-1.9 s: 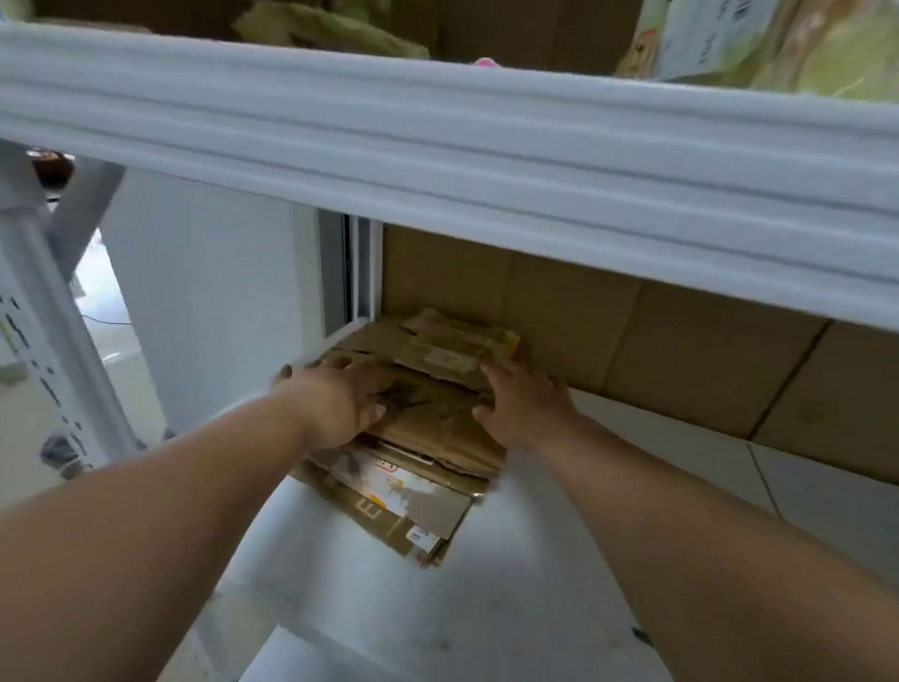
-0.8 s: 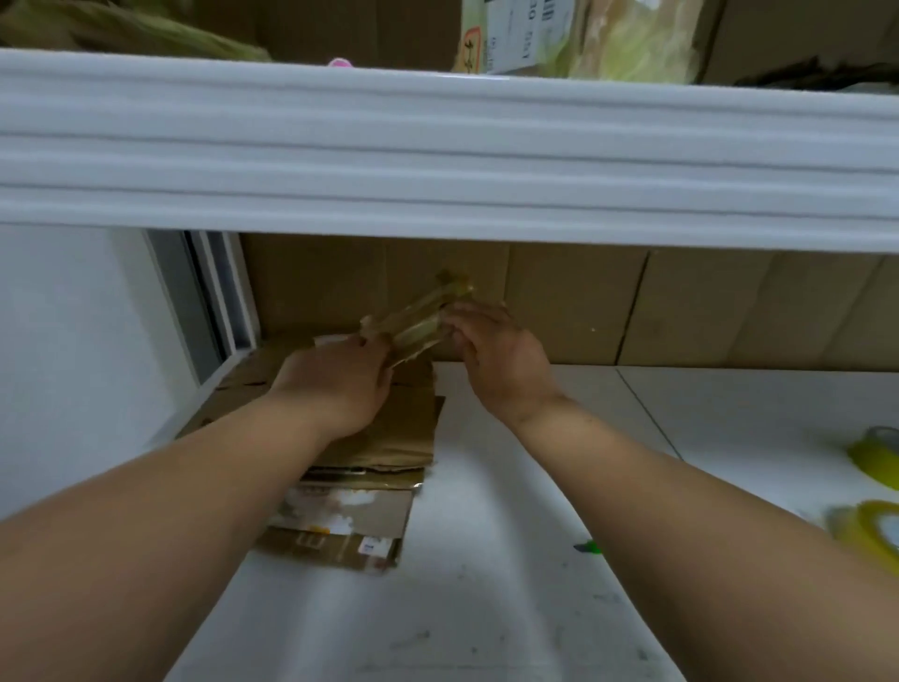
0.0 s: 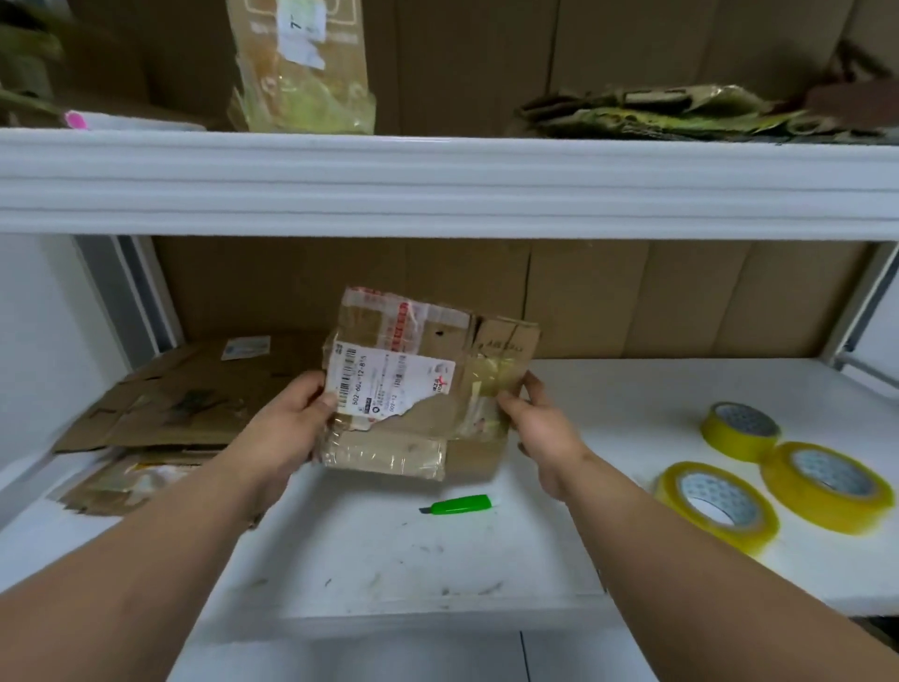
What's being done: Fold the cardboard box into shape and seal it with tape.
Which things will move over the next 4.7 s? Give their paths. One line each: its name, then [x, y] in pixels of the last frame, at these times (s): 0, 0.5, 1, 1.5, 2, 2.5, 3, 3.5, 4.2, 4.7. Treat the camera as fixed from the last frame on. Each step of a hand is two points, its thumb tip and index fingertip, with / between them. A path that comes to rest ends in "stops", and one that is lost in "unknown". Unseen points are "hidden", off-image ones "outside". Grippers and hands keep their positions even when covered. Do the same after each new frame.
small cardboard box with white label: [419, 382] [456, 421] [570, 415] [593, 411] [590, 416] [595, 418] [582, 423] [590, 425] [584, 429] [582, 430]
left hand: [335, 391]/[353, 379] [400, 419]/[398, 376] [542, 393]/[490, 346] [555, 397]/[552, 350] [549, 380]/[540, 391] [536, 383]/[542, 388] [544, 394]/[509, 334] [541, 389]/[537, 378] [548, 395]/[538, 377] [542, 390]/[531, 379]
right hand: [499, 394]/[503, 372] [519, 412]/[534, 366] [631, 401]/[619, 348] [624, 380]/[634, 342] [651, 355]/[607, 379] [636, 398]/[622, 391] [623, 405]/[630, 337] [626, 401]/[619, 354] [627, 397]/[598, 381] [647, 401]/[639, 396]

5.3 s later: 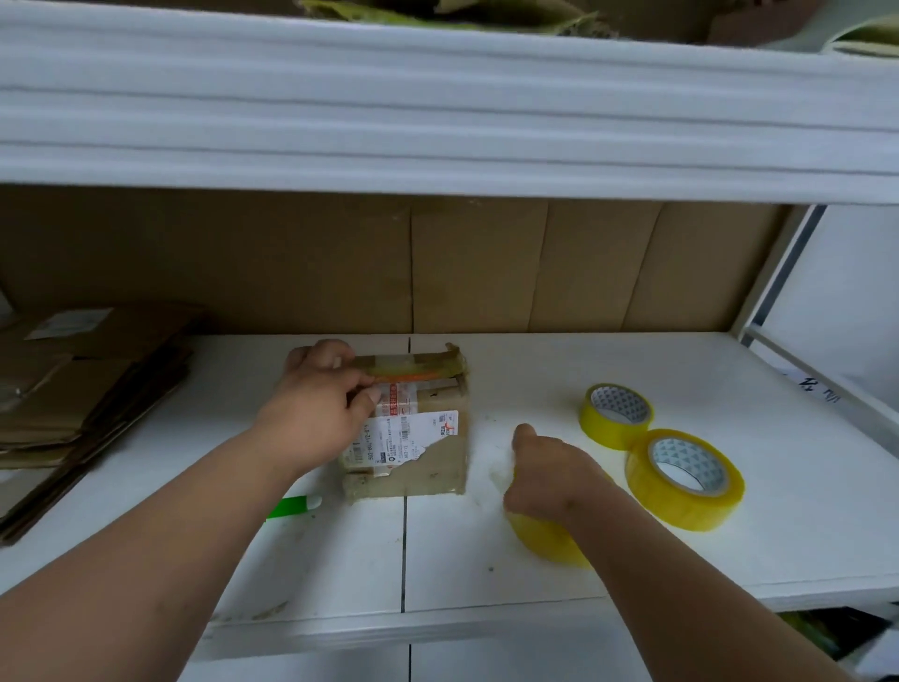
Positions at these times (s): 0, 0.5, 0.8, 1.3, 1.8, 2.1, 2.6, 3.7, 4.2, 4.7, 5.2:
small cardboard box with white label: [407, 422] [403, 429] [396, 436] [392, 439] [398, 442] [402, 439] [405, 446] [428, 466] [444, 490] [438, 512] [437, 514]
large yellow tape roll: [551, 529] [480, 354] [459, 349] [434, 358] [418, 363] [458, 346] [453, 368] [560, 412] [584, 435] [587, 492] [583, 515]
left hand: [373, 384]/[371, 380] [380, 389]/[381, 378] [402, 403]/[372, 370] [372, 368]/[367, 379] [341, 358]/[339, 374] [345, 347]/[344, 365] [354, 344]/[343, 356] [358, 370]/[359, 382] [378, 396]/[374, 405] [369, 421]/[364, 440] [369, 440]/[359, 442]
right hand: [512, 491]/[522, 441] [471, 378]/[481, 322] [435, 387]/[428, 336] [406, 391]/[404, 346] [415, 372]/[439, 359] [433, 339]/[475, 339] [436, 364]/[440, 351] [495, 355]/[545, 381] [515, 381]/[561, 391] [555, 451]/[581, 470] [539, 466]/[560, 486]

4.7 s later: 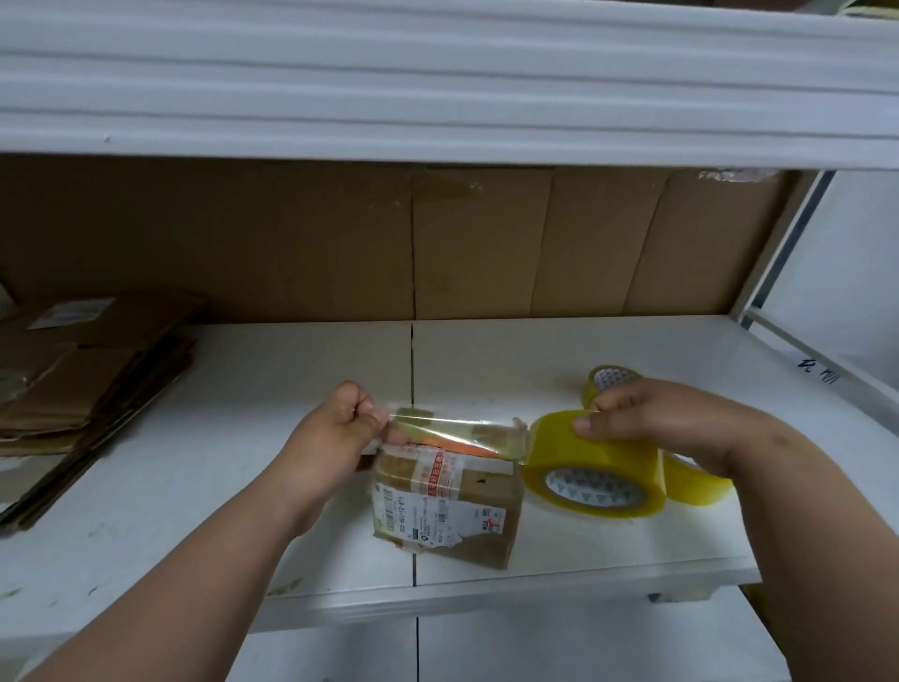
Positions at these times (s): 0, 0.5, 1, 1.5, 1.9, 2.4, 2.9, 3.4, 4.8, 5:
small cardboard box with white label: [448, 488] [446, 491] [447, 488] [447, 488] [447, 486] [433, 447] [448, 451] [446, 432] [438, 379] [438, 379]
large yellow tape roll: [594, 465] [591, 489] [590, 488] [587, 491] [586, 494] [536, 504] [528, 508] [524, 498] [477, 489] [475, 490]
green utility knife: [279, 484] [279, 484] [279, 484] [279, 484] [279, 484] hidden hidden hidden hidden [326, 482]
left hand: [378, 402]/[374, 420] [378, 421]/[369, 422] [382, 430]/[378, 430] [396, 444]/[408, 453] [388, 413]/[392, 452] [404, 390]/[393, 374] [465, 406]/[417, 381] [449, 449]/[450, 396] [345, 453]/[339, 410] [320, 491]/[330, 470]
right hand: [564, 426]/[588, 445] [547, 441]/[568, 461] [545, 438]/[564, 458] [549, 450]/[564, 465] [550, 449]/[568, 470] [508, 432]/[513, 475] [516, 444]/[509, 472] [507, 430]/[509, 471] [474, 485]/[483, 421] [475, 489]/[477, 425]

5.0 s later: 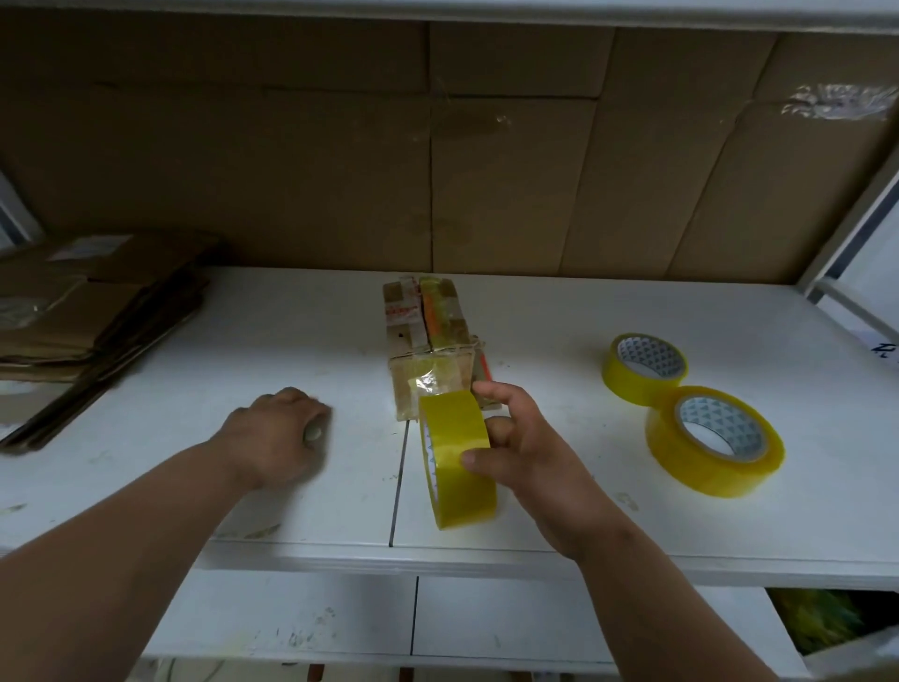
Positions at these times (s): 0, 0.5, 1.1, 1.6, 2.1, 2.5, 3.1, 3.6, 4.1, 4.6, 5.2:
green utility knife: [312, 433] [323, 373] [438, 376] [475, 367] [471, 349] [461, 367] [461, 364] [454, 368] [520, 368] [523, 417] hidden
left hand: [310, 441]/[324, 421] [338, 373]/[340, 367] [457, 383]/[463, 332] [434, 379]/[410, 330] [441, 391]/[413, 340] [434, 394]/[408, 380] [434, 400]/[438, 384] [438, 396]/[439, 387] [439, 399]/[434, 392] [448, 418]/[451, 394] [440, 432]/[423, 378]
right hand: [457, 457]/[468, 388] [460, 447]/[467, 392] [447, 372]/[449, 362] [520, 368]/[496, 357] [488, 348]/[486, 349] [472, 361]/[465, 363] [470, 355]/[458, 356] [462, 353]/[458, 363] [528, 363]/[520, 367] [536, 403]/[534, 381] [452, 390]/[446, 399]

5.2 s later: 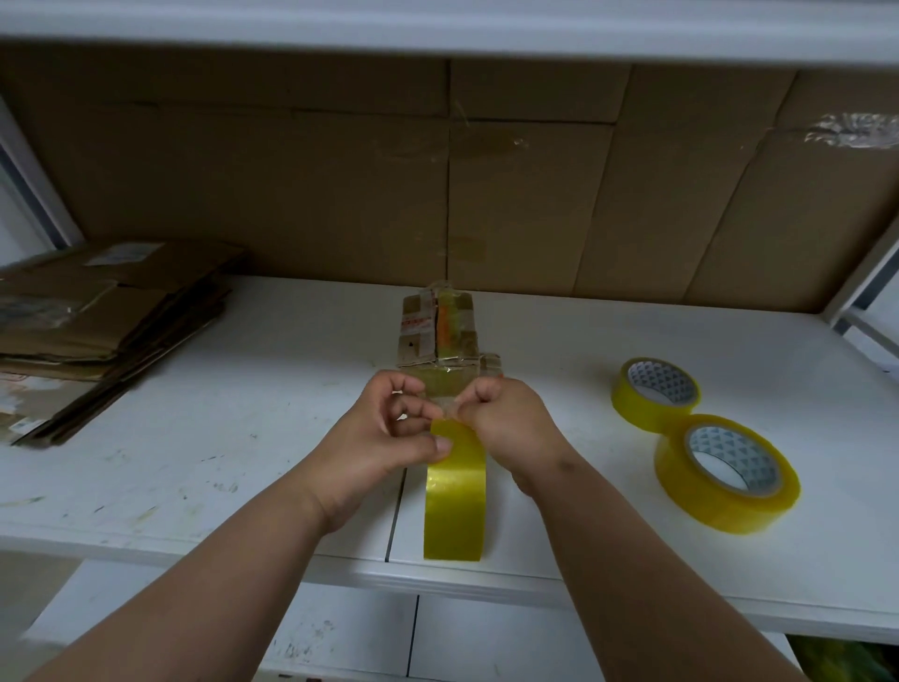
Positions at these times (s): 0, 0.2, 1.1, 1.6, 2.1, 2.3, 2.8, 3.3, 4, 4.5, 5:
large yellow tape roll: [455, 489] [454, 489] [447, 464] [454, 458] [451, 462] [458, 462] [475, 429] [478, 391] [565, 366] [559, 381] [541, 401]
left hand: [441, 448]/[427, 394] [445, 445]/[427, 389] [457, 387]/[445, 371] [434, 382]/[457, 345] [485, 384]/[474, 371] [484, 381]/[467, 379] [447, 361]/[433, 369] [397, 322]/[382, 333] [354, 322]/[332, 330] [356, 345]/[348, 353] [401, 363]/[384, 381]
right hand: [455, 407]/[449, 416] [460, 392]/[447, 406] [485, 372]/[484, 387] [485, 369]/[479, 377] [486, 377]/[471, 377] [496, 381]/[488, 350] [486, 452]/[484, 425] [512, 407]/[503, 394] [538, 322]/[541, 329] [522, 332]/[528, 344] [487, 365]/[502, 368]

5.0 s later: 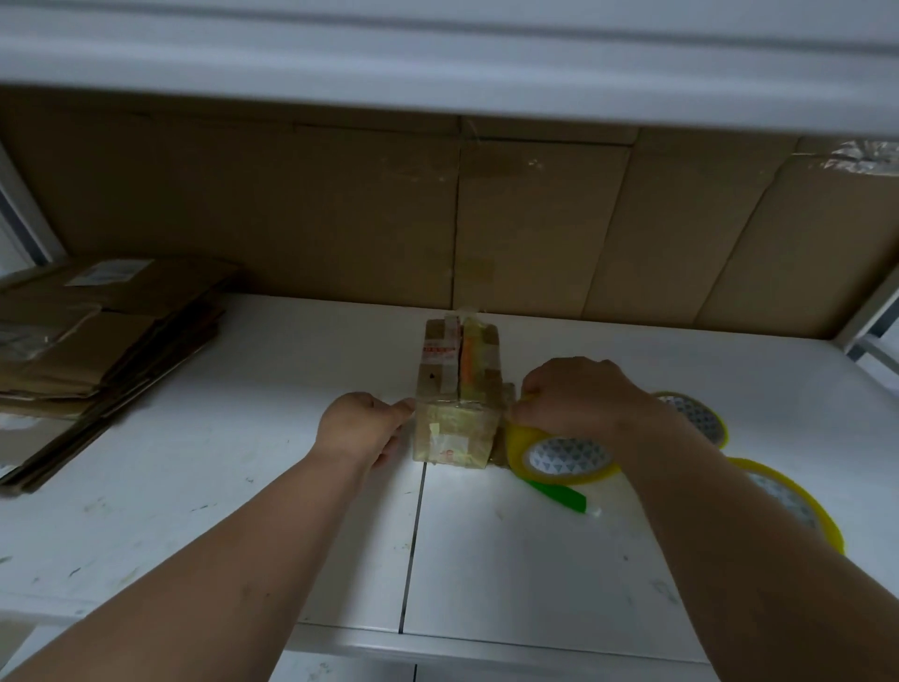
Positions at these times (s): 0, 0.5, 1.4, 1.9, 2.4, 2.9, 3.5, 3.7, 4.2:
small cardboard box with white label: [461, 391] [450, 372] [368, 465] [363, 465] [366, 465] [352, 427] [405, 403] [414, 395] [396, 401]
large yellow tape roll: [565, 444] [540, 434] [463, 530] [459, 535] [450, 534] [402, 523] [387, 515] [395, 526] [390, 541]
left hand: [412, 400]/[394, 420] [392, 367]/[414, 381] [345, 476]/[352, 426] [358, 477]/[358, 429] [326, 459]/[354, 423] [371, 437]/[331, 392] [374, 402]/[371, 370] [380, 391]/[379, 373] [366, 405]/[324, 367]
right hand: [507, 405]/[520, 406] [478, 390]/[489, 396] [387, 477]/[444, 483] [391, 481]/[442, 489] [410, 476]/[449, 501] [404, 497]/[387, 457] [392, 513]/[391, 516] [402, 503]/[396, 511] [401, 505]/[381, 498]

